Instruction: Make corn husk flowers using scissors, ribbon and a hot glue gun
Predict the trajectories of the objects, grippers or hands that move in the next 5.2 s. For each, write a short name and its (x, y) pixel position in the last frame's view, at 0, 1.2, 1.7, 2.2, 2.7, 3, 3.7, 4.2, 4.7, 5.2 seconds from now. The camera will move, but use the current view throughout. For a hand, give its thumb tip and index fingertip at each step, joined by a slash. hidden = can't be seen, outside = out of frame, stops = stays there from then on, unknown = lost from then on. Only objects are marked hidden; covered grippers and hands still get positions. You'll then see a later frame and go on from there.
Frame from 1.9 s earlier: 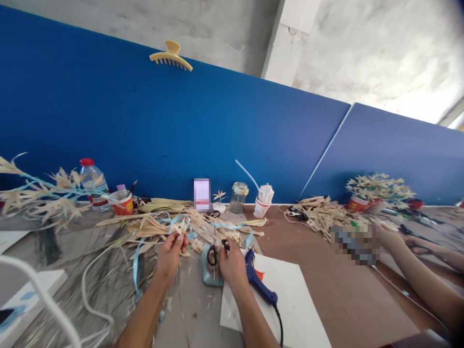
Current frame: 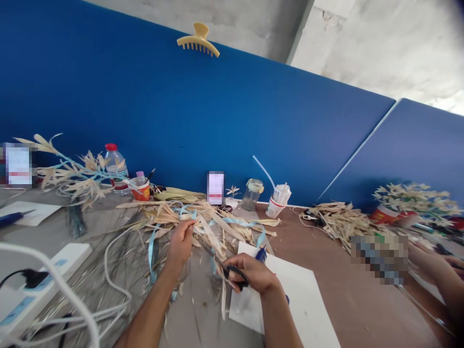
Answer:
black-handled scissors: (231, 272) (230, 266) (230, 269) (240, 253) (234, 241) (228, 245) (223, 249) stops
wide pale corn husk strip: (210, 238) (211, 237) (211, 239) (215, 241) (222, 244) (220, 242) (217, 239) (214, 236) (216, 240) (217, 232)
small corn husk flower: (190, 217) (194, 220) (193, 219) (192, 219) (191, 218) (192, 218) (185, 215) (186, 215) (201, 231) (197, 229)
right hand: (231, 276)/(225, 282) (229, 265)/(225, 272) (226, 271)/(219, 274) (236, 251)/(226, 253) (234, 245)/(236, 230) (233, 245)/(240, 229) (232, 234)/(226, 226) (214, 230)/(212, 233) (222, 228)/(223, 233) (225, 232)/(227, 236)

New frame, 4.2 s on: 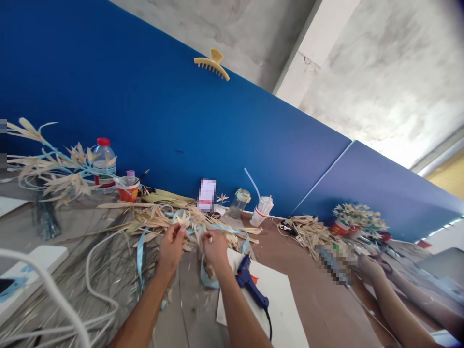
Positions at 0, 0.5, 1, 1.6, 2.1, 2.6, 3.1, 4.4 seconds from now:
small corn husk flower: (181, 219) (195, 236) (191, 234) (187, 234) (191, 236) (189, 238) hidden hidden
left hand: (186, 226)/(185, 228) (210, 245)/(209, 243) (202, 238)/(200, 242) (202, 238)/(198, 239) (207, 240)/(202, 237) (203, 243)/(203, 237) (201, 245)/(203, 236) (204, 242)/(207, 234)
right hand: (206, 236)/(203, 239) (216, 234)/(216, 239) (218, 238)/(219, 242) (215, 238)/(214, 240) (215, 239)/(213, 242) (215, 239)/(214, 243) (216, 240)/(214, 244) (219, 235)/(217, 237)

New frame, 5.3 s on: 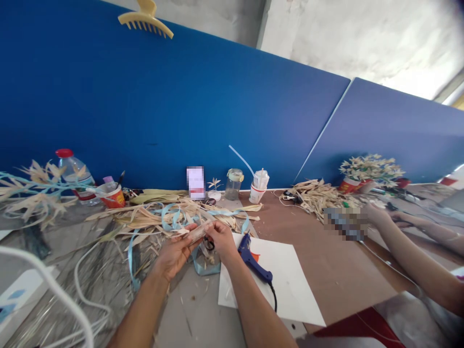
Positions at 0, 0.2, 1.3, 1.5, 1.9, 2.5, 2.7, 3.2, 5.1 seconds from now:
right hand: (206, 227)/(208, 232) (206, 227)/(209, 232) (203, 230)/(203, 229) (202, 232)/(200, 231) (203, 234)/(193, 226) (200, 236)/(190, 228) (200, 237)/(191, 225) (204, 228)/(200, 221) unknown

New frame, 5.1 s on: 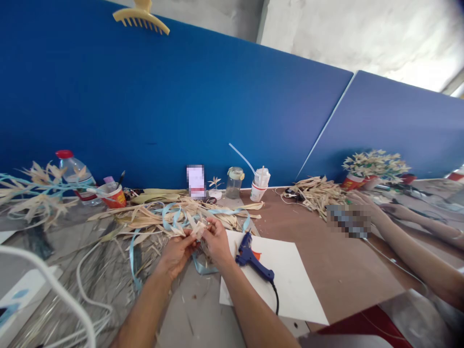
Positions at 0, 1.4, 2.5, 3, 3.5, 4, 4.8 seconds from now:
wide pale corn husk strip: (198, 230) (184, 223) (174, 223) (185, 228) (184, 228) (181, 227) (186, 225)
small corn husk flower: (178, 231) (166, 230) hidden hidden hidden hidden (167, 227)
left hand: (199, 235)/(194, 233) (184, 228)/(179, 228) (174, 230)/(170, 227) (185, 232)/(180, 231) (183, 231)/(177, 230) (180, 230)/(175, 229) (187, 228)/(181, 229)

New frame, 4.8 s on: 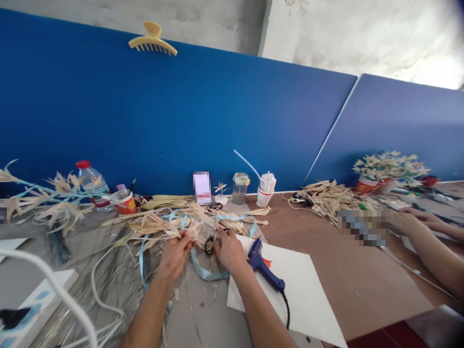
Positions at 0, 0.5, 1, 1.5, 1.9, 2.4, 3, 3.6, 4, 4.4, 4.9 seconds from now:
wide pale corn husk strip: (193, 231) (197, 233) (202, 232) (198, 233) (200, 235) (205, 236) (206, 239) (193, 232) (199, 235) (196, 232) (194, 232)
small corn husk flower: (175, 233) (177, 235) (178, 236) (179, 237) (180, 237) (183, 239) (187, 240) (179, 238) (184, 240) (181, 238) (179, 239)
right hand: (216, 243)/(219, 228) (217, 241)/(218, 235) (209, 234)/(208, 232) (222, 228)/(222, 230) (214, 242)/(210, 235) (208, 238)/(208, 241) (211, 235)/(213, 239) (225, 237)/(221, 237) (227, 241)/(221, 239) (222, 237)/(217, 234) (218, 238)/(213, 230)

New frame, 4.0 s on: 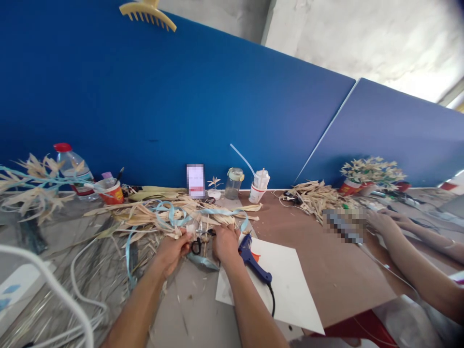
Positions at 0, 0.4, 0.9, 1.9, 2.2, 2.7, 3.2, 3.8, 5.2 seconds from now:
black-handled scissors: (201, 241) (198, 235) (196, 232) (209, 224) (214, 222) (214, 223) (211, 224) (191, 240) (187, 242)
wide pale corn husk strip: (190, 229) (187, 226) (185, 225) (184, 224) (188, 228) (200, 231) (199, 232) (182, 224) (176, 223)
small corn husk flower: (174, 233) (172, 232) (169, 232) (167, 232) (173, 234) (180, 236) (177, 234) (163, 231) (157, 230)
left hand: (195, 233)/(189, 234) (193, 230)/(187, 232) (190, 226)/(184, 230) (188, 226)/(184, 229) (191, 228)/(190, 233) (201, 233)/(199, 235) (196, 229)/(195, 233) (181, 221)/(182, 226) (174, 220)/(174, 225)
right hand: (218, 236)/(213, 233) (214, 231)/(209, 228) (209, 232)/(205, 225) (207, 227)/(215, 217) (207, 225)/(213, 215) (209, 225)/(211, 215) (206, 226)/(209, 216) (193, 242)/(189, 234) (188, 246)/(186, 238)

